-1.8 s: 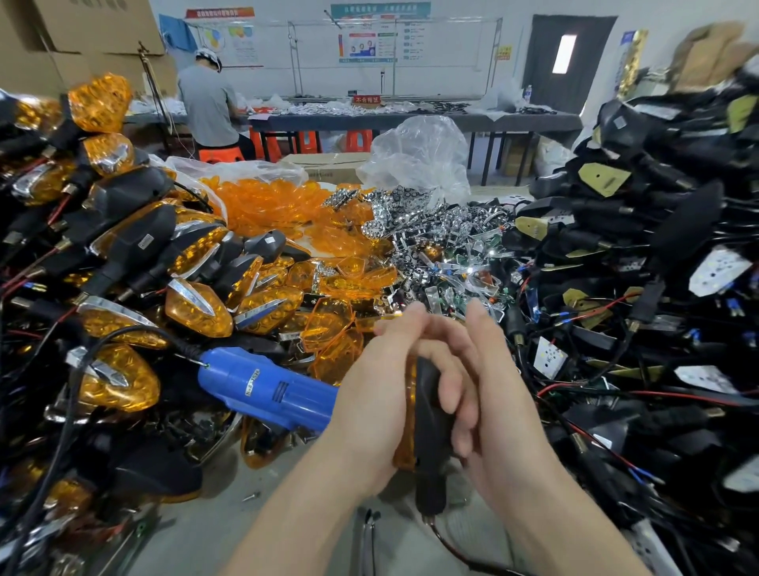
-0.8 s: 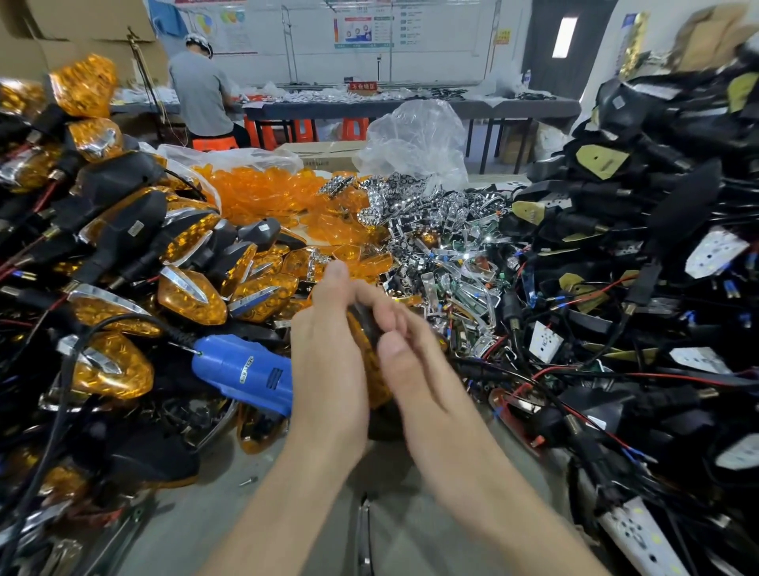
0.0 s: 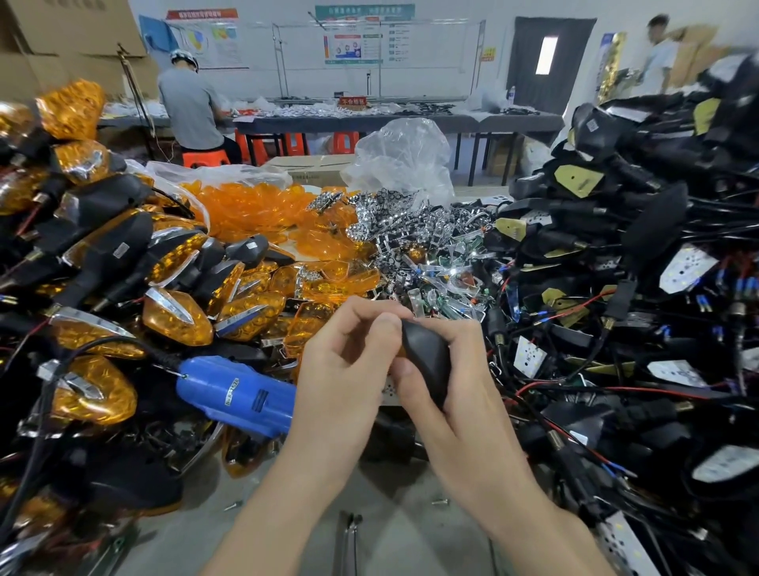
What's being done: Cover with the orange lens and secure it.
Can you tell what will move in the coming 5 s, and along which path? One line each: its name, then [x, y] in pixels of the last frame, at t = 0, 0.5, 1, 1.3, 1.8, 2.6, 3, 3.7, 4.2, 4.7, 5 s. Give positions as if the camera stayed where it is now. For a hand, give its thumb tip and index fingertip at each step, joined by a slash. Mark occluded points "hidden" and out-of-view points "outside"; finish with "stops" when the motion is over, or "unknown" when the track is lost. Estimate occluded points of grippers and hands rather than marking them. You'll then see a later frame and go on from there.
black turn signal with orange lens: [423, 359] [429, 346] [423, 354] [421, 362] [415, 373] [413, 402] [437, 408] [421, 419] [413, 390] [408, 359] [422, 371]
left hand: [396, 325]/[415, 322] [397, 322]/[424, 309] [399, 319]/[425, 310] [402, 326]/[420, 317] [401, 338]/[404, 333] [393, 323]/[414, 349] [448, 335]/[476, 360] [418, 336]/[442, 388] [439, 324]/[454, 348] [436, 306]/[455, 329] [446, 328]/[469, 362]
right hand: [407, 365]/[409, 324] [415, 350]/[409, 335] [426, 348]/[402, 327] [433, 345]/[398, 330] [418, 350]/[390, 347] [426, 351]/[408, 339] [477, 325]/[434, 279] [391, 379]/[373, 358] unknown

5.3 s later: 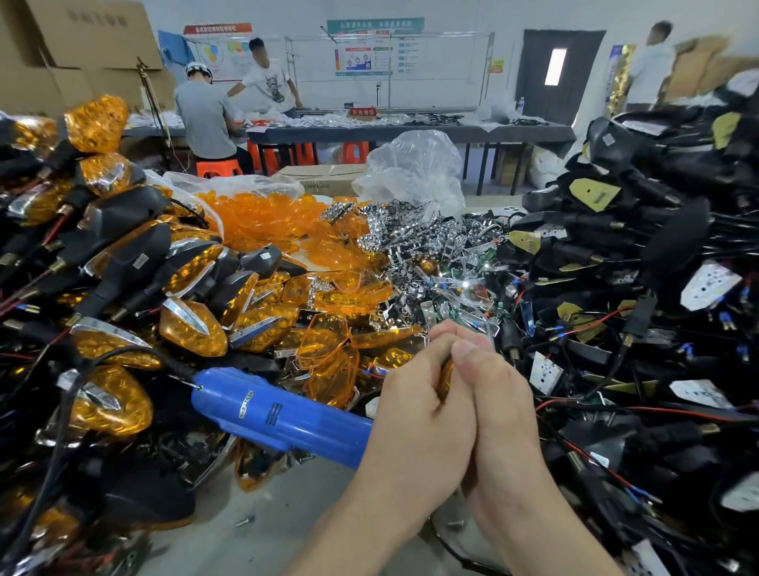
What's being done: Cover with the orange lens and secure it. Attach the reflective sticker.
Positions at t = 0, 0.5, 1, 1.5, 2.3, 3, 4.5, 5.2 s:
black turn signal with orange lens: [447, 382] [446, 392] [468, 394] [491, 378] [473, 383] [469, 382] [469, 393] [500, 393]
chrome reflective strip: [367, 573] [367, 573] outside [428, 393] [458, 360] [454, 362] [463, 371] [488, 383]
left hand: [475, 345]/[501, 377] [421, 302]/[466, 312] [396, 558]/[357, 554] [445, 374]/[437, 388] [454, 371]/[455, 359] [455, 377]/[454, 367] [461, 384]/[469, 382] [482, 408]/[497, 379]
right hand: [453, 330]/[433, 328] [451, 324]/[424, 322] [467, 333]/[447, 346] [513, 322]/[470, 332] [487, 333]/[460, 334] [482, 326]/[460, 326] [472, 329]/[450, 339] [493, 326]/[473, 360]

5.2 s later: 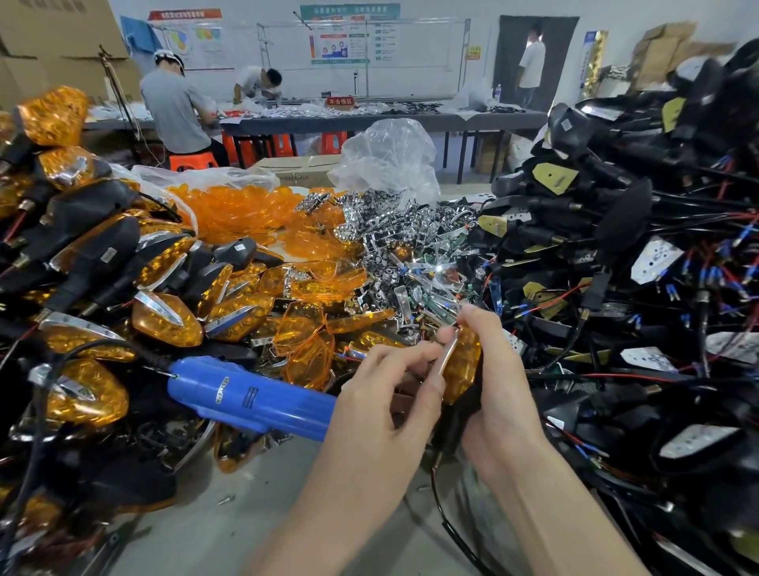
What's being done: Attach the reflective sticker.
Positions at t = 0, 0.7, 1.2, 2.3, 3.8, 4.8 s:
black turn signal with orange lens: [463, 366] [474, 365] [475, 370] [460, 335] [498, 328] [423, 366]
chrome reflective strip: [446, 354] [455, 365] [457, 372] hidden hidden hidden
left hand: [444, 379]/[457, 351] [440, 381]/[449, 365] [452, 389]/[458, 381] [451, 361]/[460, 373] [414, 361]/[409, 369] [411, 341]/[419, 327]
right hand: [456, 304]/[438, 337] [470, 300]/[472, 335] [469, 311]/[479, 343] [449, 292]/[441, 279] [515, 279]/[480, 276] [431, 308]/[404, 315]

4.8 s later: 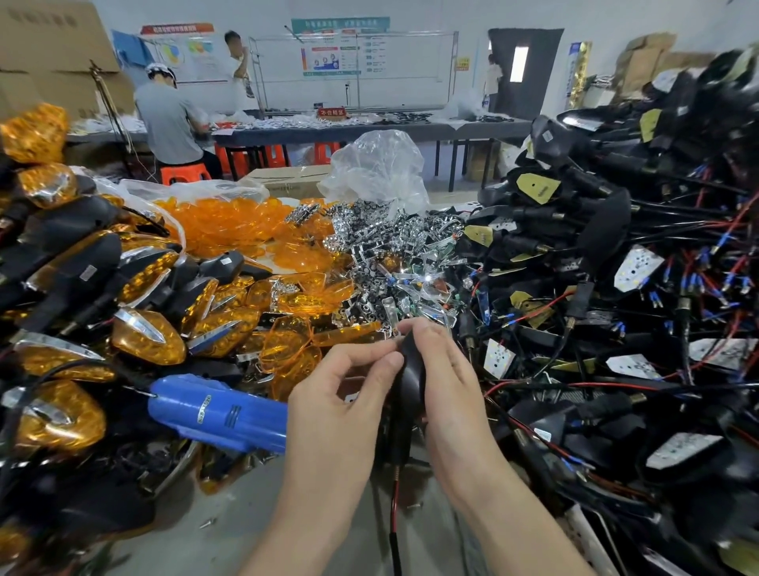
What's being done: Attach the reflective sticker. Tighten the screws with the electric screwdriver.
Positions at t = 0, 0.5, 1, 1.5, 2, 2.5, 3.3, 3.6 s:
black turn signal with orange lens: [407, 382] [422, 384] [414, 392] [411, 387] [400, 392] [401, 399] [397, 398] [391, 395]
blue electric screwdriver: [249, 420] [249, 420] [267, 420] [162, 331] [154, 342] [189, 342] [195, 351] [195, 357]
left hand: [395, 357]/[403, 343] [233, 454]/[234, 452] [290, 380]/[275, 388] [177, 289]/[178, 290] [184, 304]/[180, 301] [216, 298]/[209, 295] [220, 307]/[212, 310] [207, 313]/[200, 321]
right hand: [414, 323]/[388, 331] [425, 326]/[407, 341] [411, 337]/[396, 352] [406, 329]/[389, 333] [394, 332]/[382, 343] [401, 340]/[388, 354] [406, 334]/[391, 358] [403, 335]/[384, 348]

